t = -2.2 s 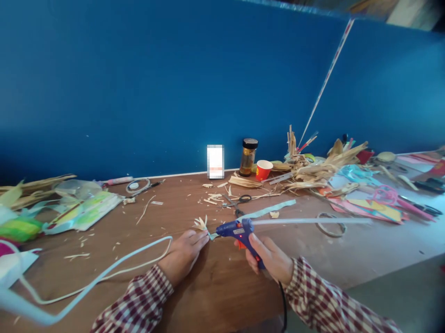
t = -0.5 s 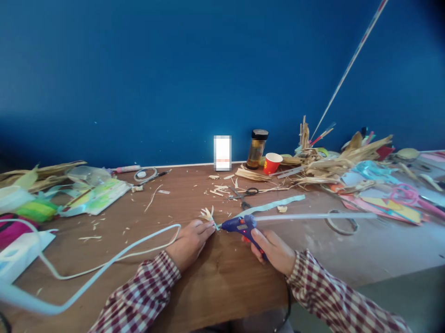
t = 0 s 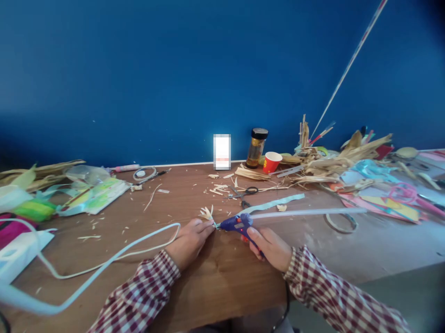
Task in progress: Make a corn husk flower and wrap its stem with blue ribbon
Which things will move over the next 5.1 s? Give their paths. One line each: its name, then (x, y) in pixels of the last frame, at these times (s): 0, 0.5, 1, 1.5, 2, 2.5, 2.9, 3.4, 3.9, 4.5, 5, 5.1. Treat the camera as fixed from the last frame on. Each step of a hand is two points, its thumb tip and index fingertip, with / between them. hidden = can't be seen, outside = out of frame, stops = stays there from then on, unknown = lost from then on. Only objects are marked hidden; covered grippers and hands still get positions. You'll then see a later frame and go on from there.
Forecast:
blue hot glue gun: (242, 225) (242, 224) (242, 224) (240, 224) (240, 224) (242, 223) (240, 223) (242, 224) (242, 222) (241, 224) (313, 217) (339, 215)
right hand: (249, 227)/(244, 243) (248, 226)/(245, 243) (249, 227)/(247, 244) (247, 227)/(246, 243) (248, 227)/(245, 243) (249, 227)/(247, 243) (247, 226)/(246, 243) (249, 227)/(249, 245) (250, 227)/(250, 245) (248, 227)/(248, 244) (321, 229)/(320, 219) (345, 229)/(346, 221)

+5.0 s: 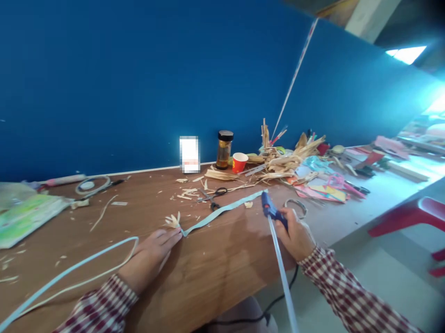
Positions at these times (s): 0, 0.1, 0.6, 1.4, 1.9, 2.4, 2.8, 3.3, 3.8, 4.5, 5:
blue hot glue gun: (273, 211) (293, 206) (301, 210) stops
corn husk flower: (175, 222) (176, 222) (175, 223) (173, 223) (174, 224) (172, 224) (178, 216) (183, 214) stops
light blue ribbon strip: (224, 209) (224, 209) (224, 209) (235, 203) (236, 204) (231, 206) (232, 205) (229, 209) stops
left hand: (172, 244)/(186, 235) (173, 244)/(186, 235) (173, 244)/(185, 236) (173, 245)/(185, 236) (174, 245)/(186, 236) (173, 245)/(186, 235) (172, 239)/(181, 232) (191, 224)/(187, 221) (192, 225)/(189, 228) (193, 226)/(187, 230) (193, 226)/(186, 230)
right hand: (279, 220)/(278, 211) (297, 217)/(298, 210) (313, 213)/(314, 210) (192, 228)/(193, 229) (185, 221)/(191, 225) (173, 227)/(185, 227) (178, 220)/(186, 222) (183, 217)/(187, 221) (183, 218)/(189, 222) (194, 228)/(195, 231) (194, 225)/(196, 232)

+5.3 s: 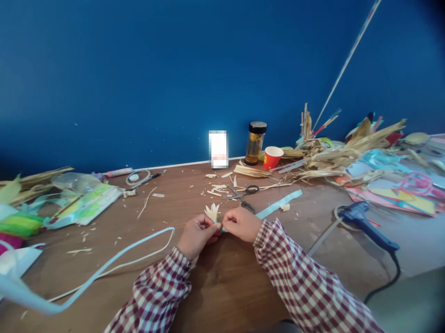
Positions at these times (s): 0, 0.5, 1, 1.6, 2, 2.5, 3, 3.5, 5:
corn husk flower: (213, 215) (215, 213) (221, 213) (225, 207) (222, 212) (218, 214) (214, 213) stops
left hand: (224, 223)/(214, 227) (224, 224)/(216, 228) (227, 228)/(220, 230) (205, 212)/(204, 208) (224, 224)/(223, 222) (226, 225)/(224, 225) (222, 223)/(216, 223) (222, 223)/(218, 220) (218, 221)/(216, 224)
right hand: (224, 224)/(225, 231) (221, 216)/(228, 229) (218, 217)/(222, 230) (221, 211)/(228, 226) (220, 214)/(224, 229) (218, 217)/(224, 231) (224, 224)/(227, 230) (225, 228)/(225, 230) (223, 228)/(222, 230)

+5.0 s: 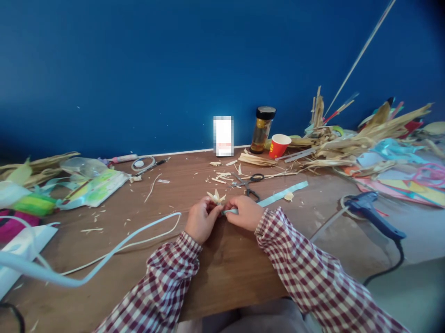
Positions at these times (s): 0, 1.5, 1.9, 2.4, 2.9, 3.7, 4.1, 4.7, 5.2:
left hand: (223, 207)/(221, 209) (230, 213)/(224, 210) (229, 212)/(221, 209) (224, 209)/(217, 213) (223, 209)/(217, 214) (226, 210)/(221, 209) (227, 211)/(220, 214) (226, 209)/(217, 213) (225, 206)/(216, 211)
right hand: (228, 213)/(227, 215) (223, 202)/(227, 208) (223, 201)/(226, 208) (223, 213)/(230, 215) stops

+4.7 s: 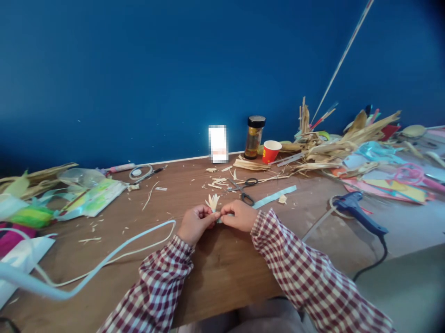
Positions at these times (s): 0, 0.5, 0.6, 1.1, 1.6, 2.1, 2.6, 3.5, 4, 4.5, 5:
corn husk flower: (213, 203) (211, 202) (211, 202) (208, 203) (208, 204) (211, 201) (213, 199) (214, 199) (208, 201) (207, 199) (204, 198)
left hand: (221, 213)/(214, 217) (221, 210)/(212, 215) (221, 211)/(214, 214) (220, 211)/(212, 216) (220, 212)/(212, 216) (219, 210)/(214, 214) (218, 210)/(215, 211) (220, 214)/(218, 210) (219, 214)/(216, 212) (219, 211)/(212, 212) (216, 210)/(212, 207)

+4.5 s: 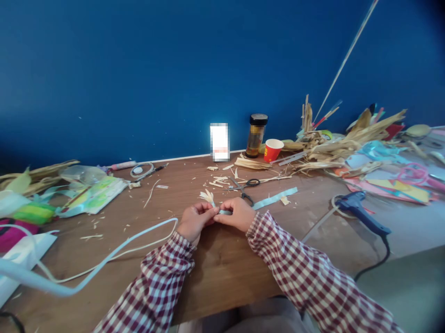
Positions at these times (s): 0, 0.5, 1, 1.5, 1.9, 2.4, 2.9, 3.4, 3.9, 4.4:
light blue ribbon strip: (263, 203) (263, 204) (263, 204) (263, 203) (266, 202) (269, 201) (236, 197) (255, 194) stops
right hand: (216, 218)/(221, 220) (215, 214)/(219, 218) (218, 211)/(221, 215) (221, 207)/(222, 207) (224, 210)/(226, 209) (226, 201)/(229, 204) (240, 192)/(244, 184) (217, 215)/(217, 215) (222, 220)/(220, 223) (221, 218)/(219, 221)

